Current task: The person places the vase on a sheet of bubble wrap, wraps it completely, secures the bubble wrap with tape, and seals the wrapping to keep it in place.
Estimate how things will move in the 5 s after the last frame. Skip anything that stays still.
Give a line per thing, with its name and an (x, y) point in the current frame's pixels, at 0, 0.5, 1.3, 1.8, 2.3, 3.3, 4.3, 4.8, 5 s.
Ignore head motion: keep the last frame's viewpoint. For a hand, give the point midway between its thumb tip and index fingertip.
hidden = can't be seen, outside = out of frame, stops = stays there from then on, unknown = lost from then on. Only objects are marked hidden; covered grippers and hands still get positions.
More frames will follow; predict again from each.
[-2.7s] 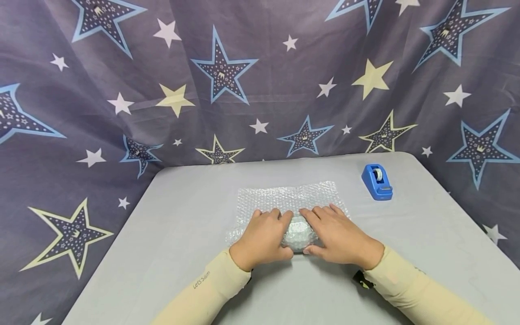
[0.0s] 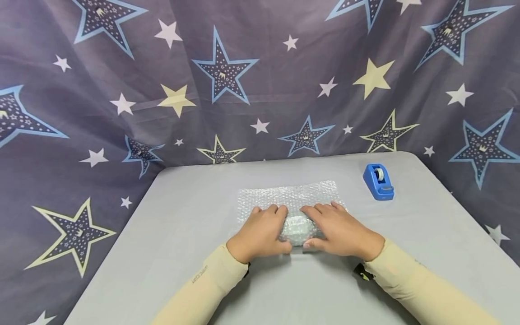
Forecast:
left hand: (279, 231) (280, 229) (280, 224) (281, 226) (282, 226) (280, 221) (280, 219) stops

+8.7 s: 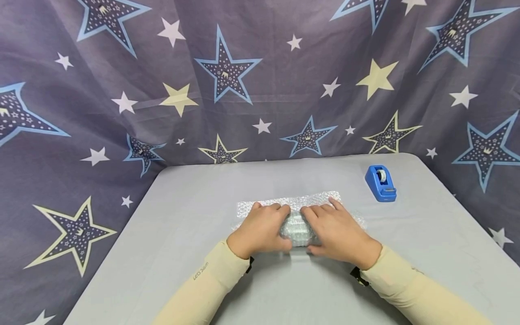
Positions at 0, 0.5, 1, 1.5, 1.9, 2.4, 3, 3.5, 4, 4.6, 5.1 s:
left hand: (280, 230) (280, 228) (281, 225) (281, 228) (281, 227) (280, 226) (280, 222) stops
right hand: (298, 230) (297, 226) (297, 225) (297, 225) (297, 224) (296, 222) stops

